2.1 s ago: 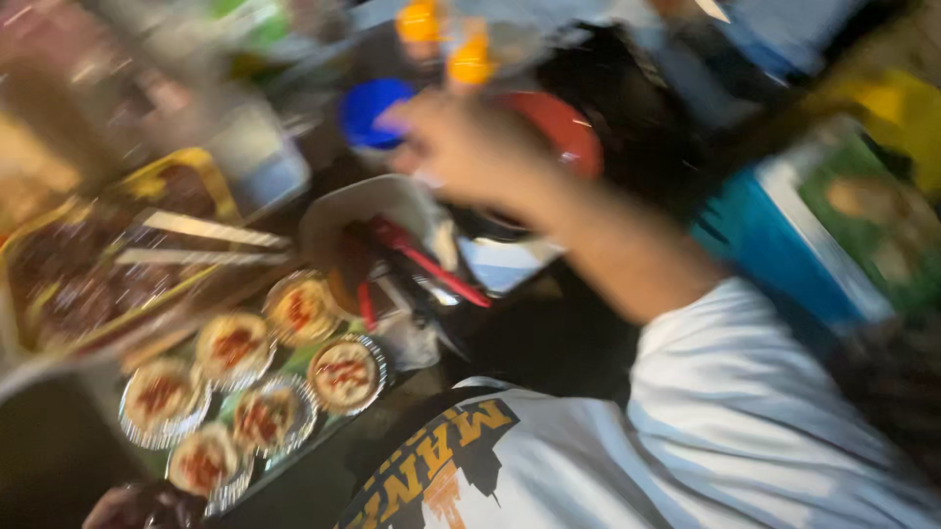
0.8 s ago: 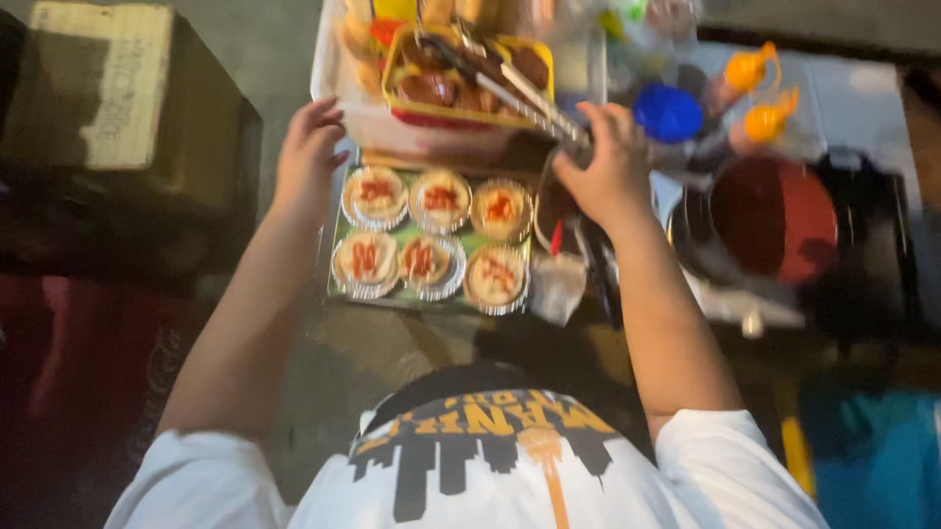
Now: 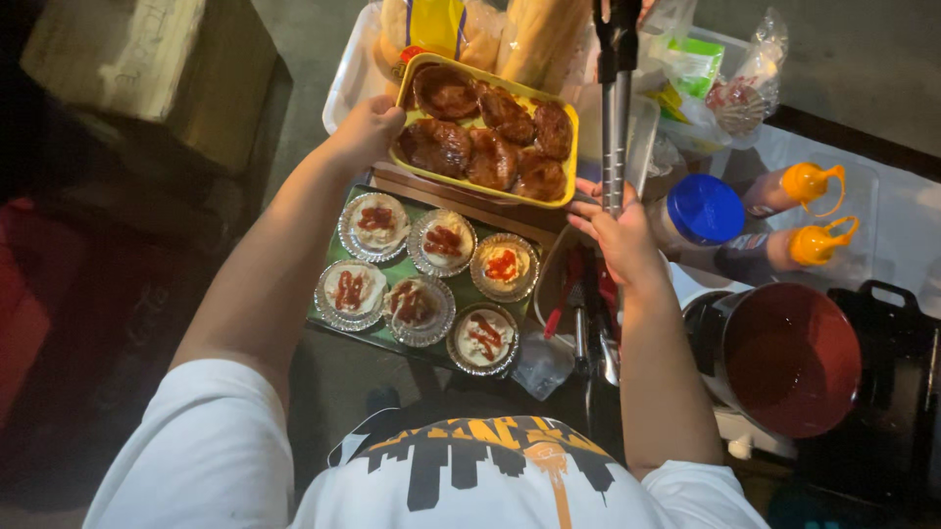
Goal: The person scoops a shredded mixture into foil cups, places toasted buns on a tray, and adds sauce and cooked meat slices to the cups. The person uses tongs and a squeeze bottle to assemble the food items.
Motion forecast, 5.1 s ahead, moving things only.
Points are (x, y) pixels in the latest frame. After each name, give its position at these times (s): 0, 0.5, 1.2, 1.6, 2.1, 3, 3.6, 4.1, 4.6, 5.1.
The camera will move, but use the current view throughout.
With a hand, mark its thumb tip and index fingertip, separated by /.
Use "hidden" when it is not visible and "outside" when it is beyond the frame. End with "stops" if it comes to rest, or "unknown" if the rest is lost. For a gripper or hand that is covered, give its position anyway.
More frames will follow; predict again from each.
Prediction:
yellow plastic tray: (485, 132) (453, 183) (423, 224) (421, 228) (422, 224) (247, 210) (285, 203) (282, 206) (269, 215) (285, 222)
metal tongs with black tips: (616, 103) (613, 167) (361, 270) (403, 259) (471, 245) (489, 217) (481, 223) (488, 227) (473, 218) (461, 214)
sauced meat slice: (444, 93) (377, 144) (313, 180) (178, 182) (299, 194) (395, 168) (392, 177) (395, 177) (373, 176) (373, 176)
sauced meat slice: (506, 115) (461, 150) (406, 189) (407, 190) (414, 188) (248, 181) (285, 172) (284, 175) (269, 184) (279, 189)
sauced meat slice: (553, 129) (520, 151) (465, 193) (463, 195) (465, 188) (282, 161) (323, 159) (321, 160) (302, 160) (313, 167)
left hand: (405, 114)/(414, 120) (336, 203)/(355, 180) (302, 240)/(317, 210) (303, 241)/(319, 212) (302, 244)/(315, 207) (155, 255)/(178, 230) (178, 237)/(201, 213) (181, 243)/(203, 219) (180, 269)/(199, 240) (194, 280)/(214, 251)
right hand: (592, 210)/(597, 182) (619, 287)/(624, 246) (455, 353)/(470, 297) (501, 353)/(509, 309) (571, 332)/(571, 309) (539, 287)/(544, 275) (525, 281)/(530, 268) (523, 278)/(530, 263) (507, 260)/(523, 244) (502, 252)/(518, 235)

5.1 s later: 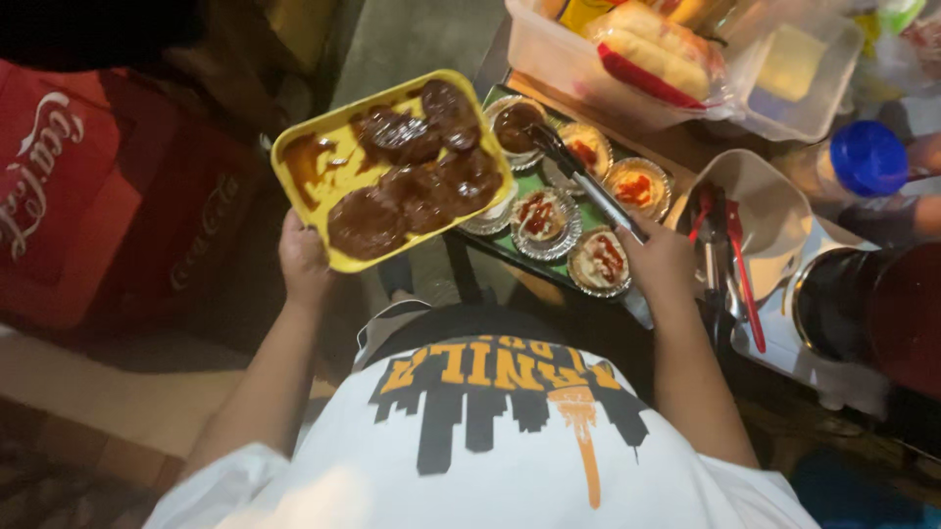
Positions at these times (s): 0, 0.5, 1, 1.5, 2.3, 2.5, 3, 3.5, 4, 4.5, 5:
yellow plastic tray: (393, 170) (431, 176) (436, 183) (442, 187) (367, 163) (363, 161) (384, 143) (380, 117) (405, 104) (407, 112) (407, 131)
metal tongs with black tips: (588, 182) (503, 201) (530, 189) (564, 178) (690, 203) (697, 205) (623, 199) (600, 216) (729, 249) (709, 226) (718, 218)
sauced meat slice: (397, 134) (439, 139) (464, 141) (474, 144) (600, 134) (631, 138) (576, 148) (539, 168) (687, 179) (639, 188) (638, 193)
sauced meat slice: (450, 113) (490, 123) (497, 124) (514, 125) (428, 106) (422, 103) (450, 92) (449, 64) (477, 63) (485, 71) (476, 86)
left hand: (308, 226)/(321, 195) (343, 226)/(357, 196) (350, 226)/(362, 199) (353, 233)/(365, 201) (290, 231)/(306, 191) (286, 231)/(302, 190) (294, 207)/(312, 169) (285, 174)/(310, 143) (308, 151)/(331, 123) (314, 158)/(333, 127) (318, 176)/(336, 142)
right hand: (620, 227)/(637, 210) (572, 276)/(585, 231) (613, 257)/(610, 228) (652, 253)/(637, 243) (752, 296)/(751, 271) (739, 297)/(744, 275) (656, 275)/(655, 262) (653, 297)/(647, 279) (744, 334)/(742, 321) (769, 288)/(758, 287) (781, 262)/(773, 258)

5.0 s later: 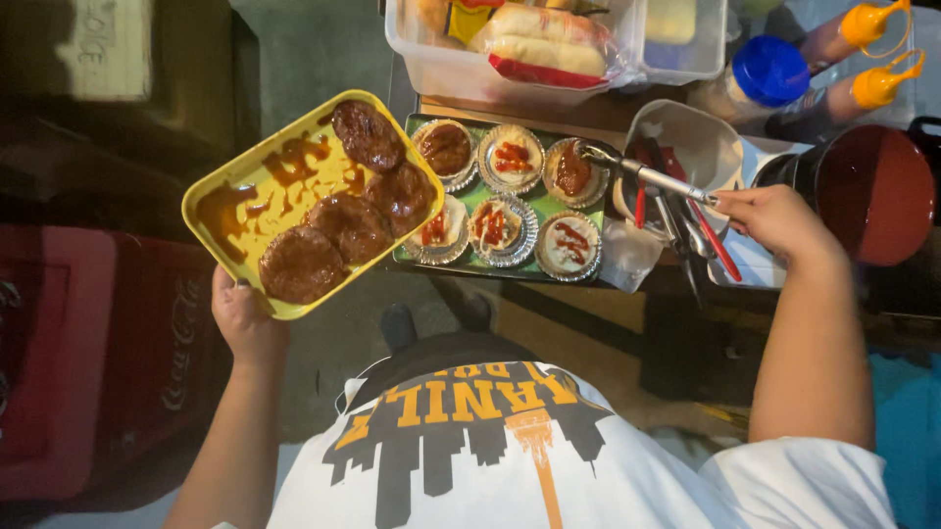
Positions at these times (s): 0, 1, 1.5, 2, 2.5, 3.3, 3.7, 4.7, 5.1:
yellow plastic tray: (313, 203) (335, 197) (333, 194) (351, 206) (363, 226) (367, 235) (372, 235) stops
metal tongs with black tips: (650, 175) (636, 187) (634, 201) (638, 201) (519, 250) (489, 270) (492, 265) (490, 239) (504, 230)
sauced meat slice: (570, 169) (566, 164) (566, 166) (553, 194) stops
sauced meat slice: (368, 135) (397, 132) (395, 129) (417, 140) (441, 156) (398, 181) (403, 185) (413, 185) (414, 193)
left hand: (233, 286)/(244, 238) (255, 267)/(260, 232) (255, 263)/(259, 230) (267, 268)/(272, 235) (274, 283)/(282, 249) (286, 292)/(287, 260) (289, 291)/(292, 258) (299, 289)/(299, 255) (299, 289)/(296, 255)
right hand: (720, 201)/(712, 198) (679, 227)/(693, 209) (674, 243)/(685, 226) (685, 269)/(697, 237) (603, 330)/(613, 275) (565, 355)/(573, 318) (564, 360)/(576, 319) (581, 325)/(575, 296) (593, 296)/(580, 282)

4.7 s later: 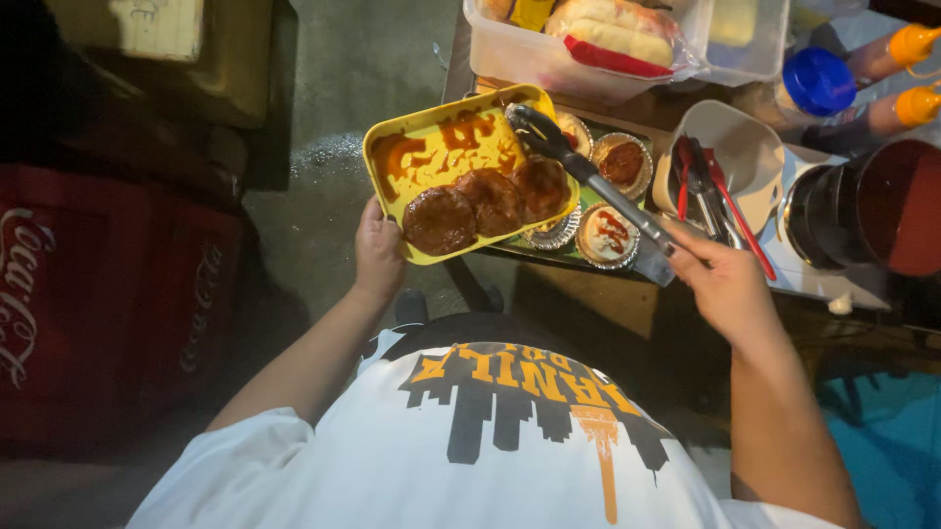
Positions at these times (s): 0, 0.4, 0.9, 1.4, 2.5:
yellow plastic tray: (470, 173) (471, 176) (428, 154) (434, 144) (426, 162)
metal tongs with black tips: (591, 176) (588, 181) (679, 216) (613, 250) (602, 210)
sauced meat slice: (525, 121) (507, 140) (605, 152) (559, 203) (541, 209)
left hand: (396, 217)/(399, 186) (397, 217)/(397, 185) (359, 210)/(363, 181) (354, 200)/(364, 171) (354, 221)/(356, 191)
right hand: (676, 257)/(668, 233) (673, 245)/(657, 235) (746, 288)/(738, 271) (664, 308)/(661, 297) (688, 279)/(691, 235)

